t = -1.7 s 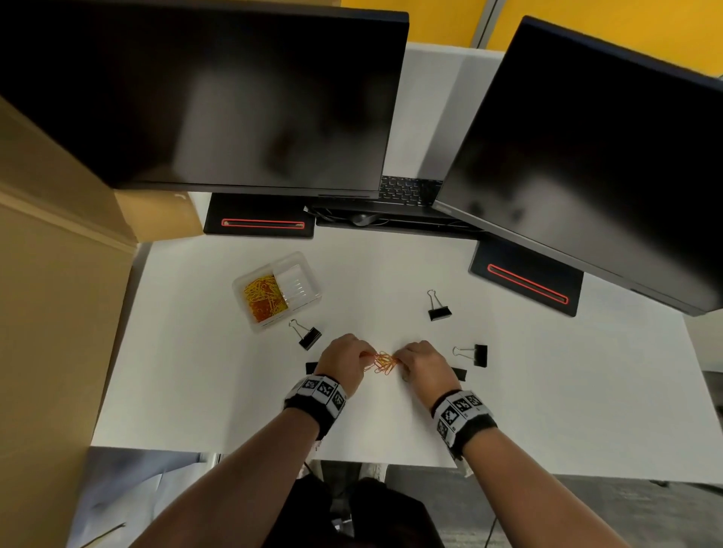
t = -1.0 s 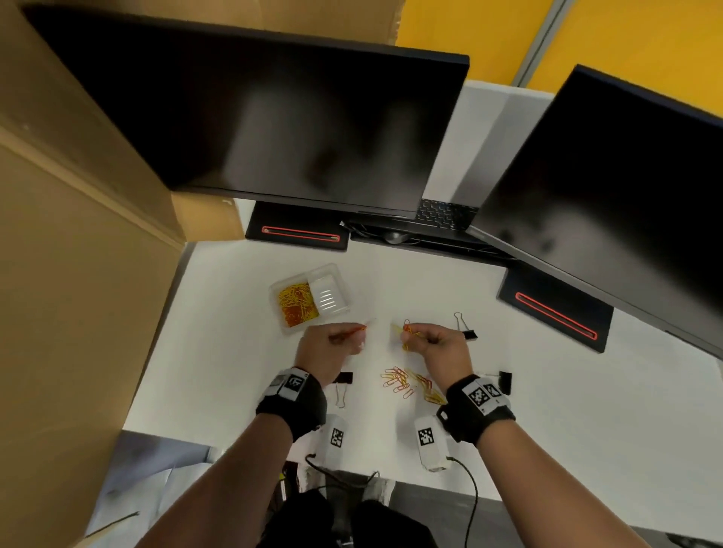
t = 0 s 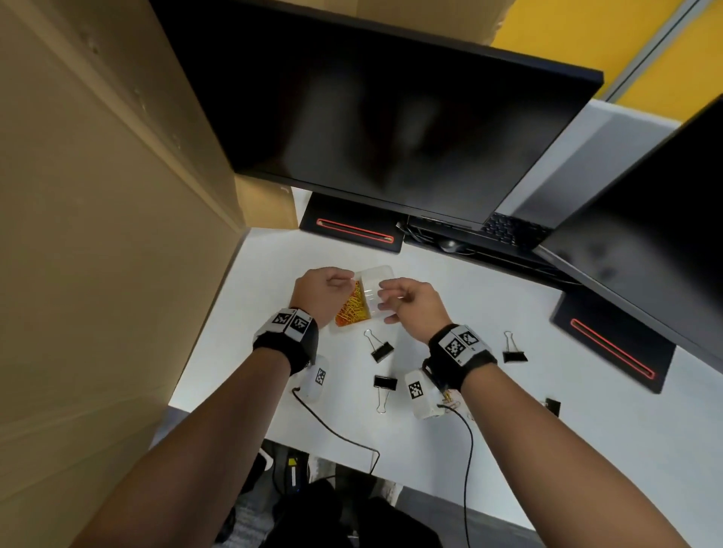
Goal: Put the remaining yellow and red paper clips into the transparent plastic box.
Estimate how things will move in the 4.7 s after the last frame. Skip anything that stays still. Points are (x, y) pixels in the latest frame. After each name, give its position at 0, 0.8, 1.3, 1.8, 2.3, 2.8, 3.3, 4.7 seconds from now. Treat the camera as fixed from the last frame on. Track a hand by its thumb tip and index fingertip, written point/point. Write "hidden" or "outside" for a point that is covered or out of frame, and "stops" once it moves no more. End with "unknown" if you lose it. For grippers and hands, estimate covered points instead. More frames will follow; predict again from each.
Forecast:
bunch of yellow and red paper clips: (441, 397) (441, 397) (440, 403) (446, 392) (438, 388) (349, 296) (342, 289) hidden
bunch of yellow and red paper clips: hidden (482, 420) (466, 410) (468, 394) (488, 393) (408, 315) (353, 300) hidden
left hand: (352, 282)/(354, 277) (431, 415)/(431, 367) (446, 426)/(445, 373) (449, 387)/(449, 387) (450, 380)/(448, 375) (358, 301)/(354, 299) (339, 278)/(336, 282) (440, 390)/(440, 385)
right hand: (390, 300)/(380, 287) (492, 431)/(484, 399) (458, 434)/(466, 386) (476, 408)/(461, 398) (483, 391)/(481, 384) (404, 324)/(404, 316) (356, 307)/(355, 296) (480, 397)/(479, 397)

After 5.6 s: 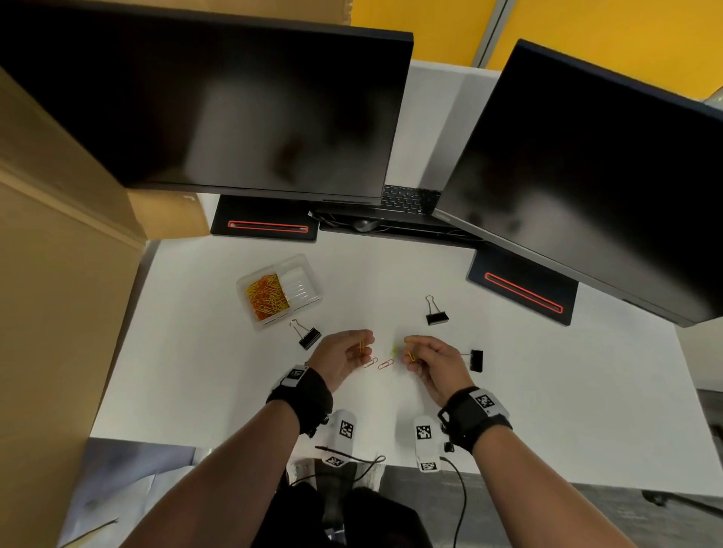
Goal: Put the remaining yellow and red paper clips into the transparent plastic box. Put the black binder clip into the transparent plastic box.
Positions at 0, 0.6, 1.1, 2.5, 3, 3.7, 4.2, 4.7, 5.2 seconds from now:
few red paper clips: (368, 358) (373, 363) (363, 356) (256, 307) hidden hidden hidden hidden hidden
few yellow paper clips: (410, 356) (383, 366) (385, 362) (320, 312) (266, 297) hidden hidden hidden hidden
black binder clip: (309, 367) (309, 367) (309, 367) (309, 367) (309, 367) (316, 375) (301, 347) (299, 270) (304, 274)
black binder clip: (454, 377) (454, 377) (454, 377) hidden hidden (448, 375) (437, 360) (325, 280) (305, 297)
left hand: (365, 335)/(371, 337) (369, 360)/(365, 350) (365, 355)/(357, 348) (224, 277)/(265, 292) (231, 267)/(252, 278) (327, 375)/(315, 367) (317, 347)/(309, 341) (312, 265)/(301, 254) (311, 321)/(313, 319)
right hand: (411, 349)/(406, 342) (374, 374)/(390, 366) (389, 365)/(394, 367) (320, 276)/(306, 300) (277, 274)/(273, 278) (426, 378)/(448, 366) (431, 371)/(430, 359) (320, 292)/(321, 271) (332, 296)/(335, 282)

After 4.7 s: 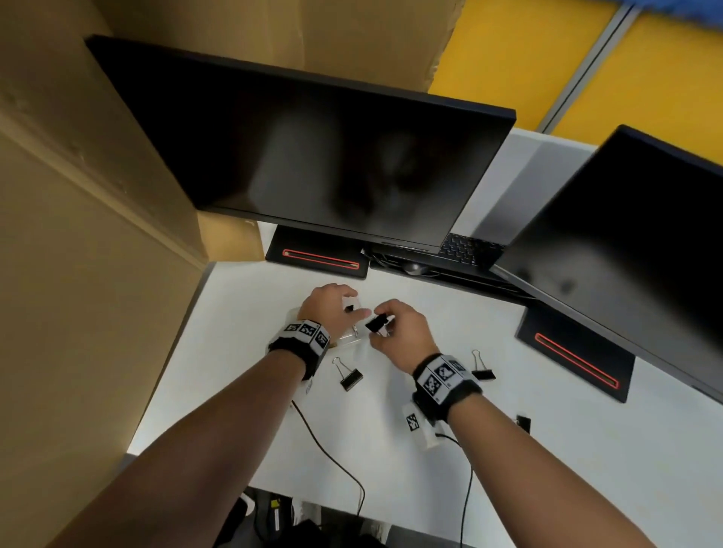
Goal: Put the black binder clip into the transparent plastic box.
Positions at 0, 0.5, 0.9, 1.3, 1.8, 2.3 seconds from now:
black binder clip: (376, 323) (351, 337) (351, 337) (351, 337) hidden hidden
black binder clip: (350, 379) (356, 382) (361, 385) (363, 373) (366, 356) (345, 318)
black binder clip: (523, 424) (523, 424) (523, 424) (514, 418) (476, 371) (450, 356)
black binder clip: (482, 373) (482, 373) (482, 373) (482, 373) (479, 365) (445, 350)
left hand: (366, 307)/(355, 294) (361, 366)/(363, 363) (368, 388)/(369, 364) (365, 390)/(374, 387) (379, 358)/(382, 356) (346, 300)/(349, 298)
right hand: (373, 337)/(375, 315) (384, 342)/(387, 327) (513, 419)/(524, 399) (509, 432)/(507, 417) (468, 378)/(469, 367) (438, 364)/(437, 353)

